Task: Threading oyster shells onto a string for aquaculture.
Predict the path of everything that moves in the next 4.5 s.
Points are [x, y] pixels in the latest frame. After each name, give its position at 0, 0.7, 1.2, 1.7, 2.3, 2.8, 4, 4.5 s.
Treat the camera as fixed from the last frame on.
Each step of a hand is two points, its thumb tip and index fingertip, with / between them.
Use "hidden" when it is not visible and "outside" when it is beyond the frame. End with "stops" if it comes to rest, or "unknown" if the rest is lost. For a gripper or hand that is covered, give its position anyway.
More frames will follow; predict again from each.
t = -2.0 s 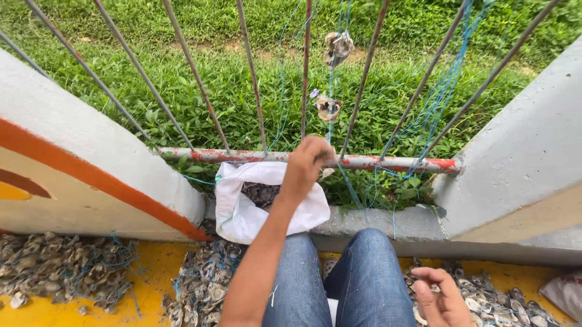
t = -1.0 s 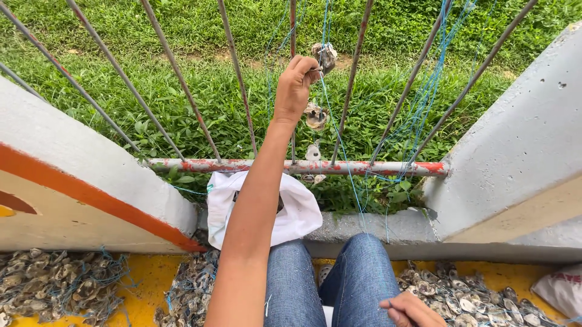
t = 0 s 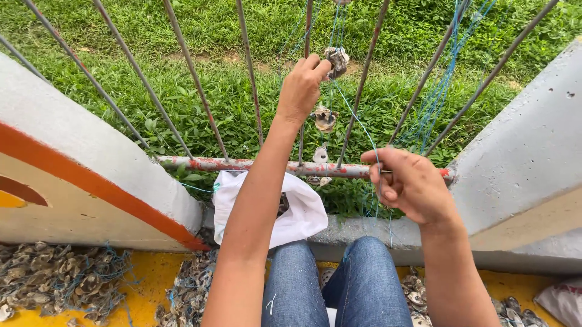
blue string: [362, 127] [338, 26] [337, 41] [347, 130] [335, 155] [335, 154] [325, 195] [340, 195]
gray-brown oyster shell: [326, 74] [322, 72] [324, 77] [320, 77] [328, 74] [331, 77] [353, 74] [353, 74]
left hand: [322, 74]/[326, 68] [333, 74]/[330, 74] [332, 78]/[327, 78] [326, 78]/[321, 78] [331, 77]/[332, 75] [337, 80]/[346, 74] [319, 98]/[300, 83] [342, 224]/[346, 226]
right hand: [391, 151]/[369, 155] [338, 37]/[333, 44] [344, 69]/[341, 62] [363, 195]/[357, 187] [333, 250]/[330, 239] [335, 236]/[333, 224] [331, 257]/[327, 255] [345, 253]/[338, 256]

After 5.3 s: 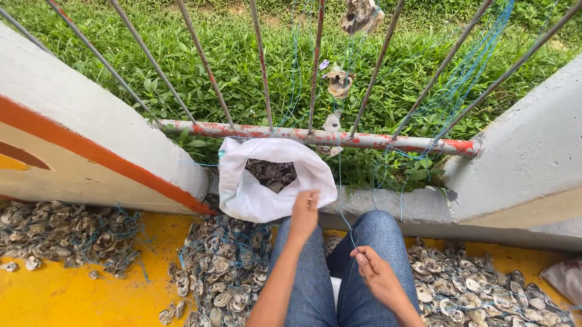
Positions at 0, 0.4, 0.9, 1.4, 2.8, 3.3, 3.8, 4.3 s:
blue string: [340, 177] [365, 165] [367, 163] [365, 165] [469, 122] [452, 136] stops
mottled oyster shell: hidden hidden hidden hidden [332, 201] [342, 212] stops
left hand: [315, 193]/[316, 190] [274, 173]/[272, 167] [277, 175]/[270, 168] [274, 178]/[270, 171] [326, 204]/[326, 199] [334, 207]/[338, 203] [336, 210]/[342, 200] [340, 213]/[343, 201]
right hand: [358, 256]/[351, 257] [358, 260]/[354, 261] [358, 260]/[354, 261] [357, 259]/[353, 260] [366, 205]/[361, 200] [368, 207]/[371, 198] [371, 206]/[371, 198] [374, 205]/[374, 197]

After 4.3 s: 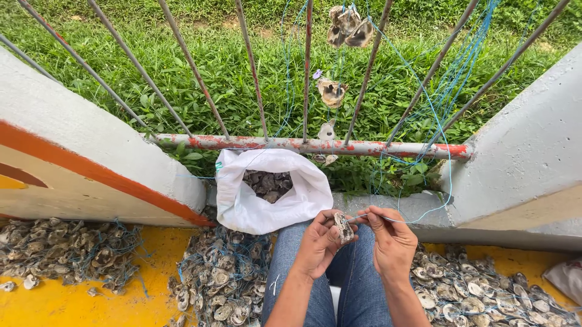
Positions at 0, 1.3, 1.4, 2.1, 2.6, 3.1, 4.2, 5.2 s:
blue string: [446, 145] [361, 181] [357, 178] [360, 180] [358, 180] [354, 180] [370, 129] [349, 112]
mottled oyster shell: [344, 227] [343, 242] [346, 241] [327, 134] [335, 120] [334, 114] [335, 112] [329, 119]
left hand: [337, 227]/[340, 214] [349, 242]/[346, 233] [352, 243]/[348, 235] [328, 138]/[326, 131] [327, 124]/[332, 114] [327, 118]/[332, 109] [333, 116]/[335, 109] [329, 120]/[329, 114]
right hand: [371, 218]/[371, 210] [358, 246]/[363, 250] [355, 251]/[358, 240] [429, 254]/[415, 242] [385, 250]/[378, 246] [404, 276]/[375, 243] [394, 182]/[396, 178] [361, 133]/[358, 130]

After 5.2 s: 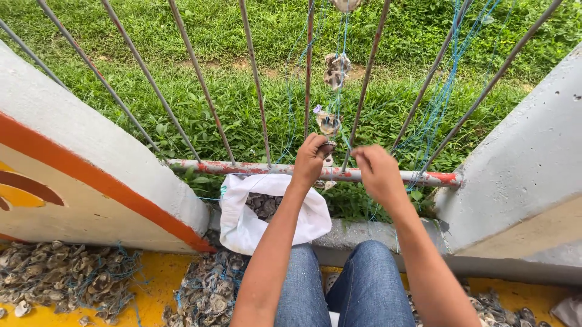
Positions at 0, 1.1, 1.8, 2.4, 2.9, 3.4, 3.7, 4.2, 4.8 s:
blue string: [346, 141] [334, 191] [333, 199] [342, 188] [344, 192] [350, 191] [353, 189] [348, 188] [346, 190]
mottled oyster shell: [328, 146] [334, 148] [347, 122] stops
left hand: [328, 148]/[328, 143] [339, 150]/[341, 146] [312, 194]/[304, 189] [352, 246]/[356, 250] [342, 247]/[344, 246] [340, 248]/[340, 248] [288, 209]/[287, 209] [278, 206]/[275, 206] [265, 202]/[261, 196]
right hand: [357, 159]/[354, 156] [345, 256]/[336, 236] [348, 214]/[344, 212] [352, 221]/[353, 217] [356, 230]/[356, 226] [356, 244]/[349, 244] [359, 242]/[352, 244] [353, 246]/[347, 246] [352, 249]/[346, 249]

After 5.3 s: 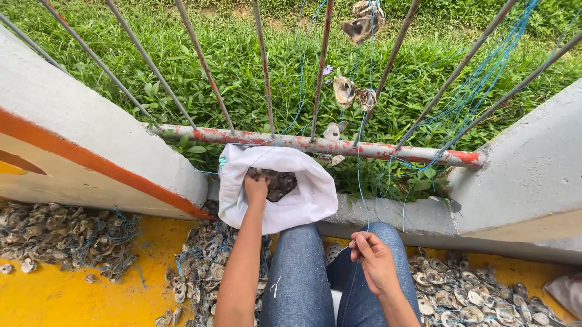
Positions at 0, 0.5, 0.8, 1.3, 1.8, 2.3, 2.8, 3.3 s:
blue string: [359, 173] [363, 166] [358, 170] [378, 179] [385, 182] [364, 181] [365, 181] [354, 182]
pale oyster shell: hidden hidden [291, 185] [334, 233] [349, 242] [350, 245] [349, 247] [351, 252]
left hand: [266, 175]/[261, 171] [289, 179]/[281, 168] [288, 186]/[290, 178] [319, 225]/[338, 220] [335, 234]/[347, 227] [353, 251]/[354, 235] [353, 250]/[351, 233] [358, 251]/[358, 247]
right hand: [360, 237]/[353, 237] [363, 236]/[356, 235] [366, 235]/[358, 234] [368, 233]/[367, 226] [371, 239]/[375, 232] [369, 240]/[369, 233] [364, 241]/[361, 239] [361, 258]/[367, 244]

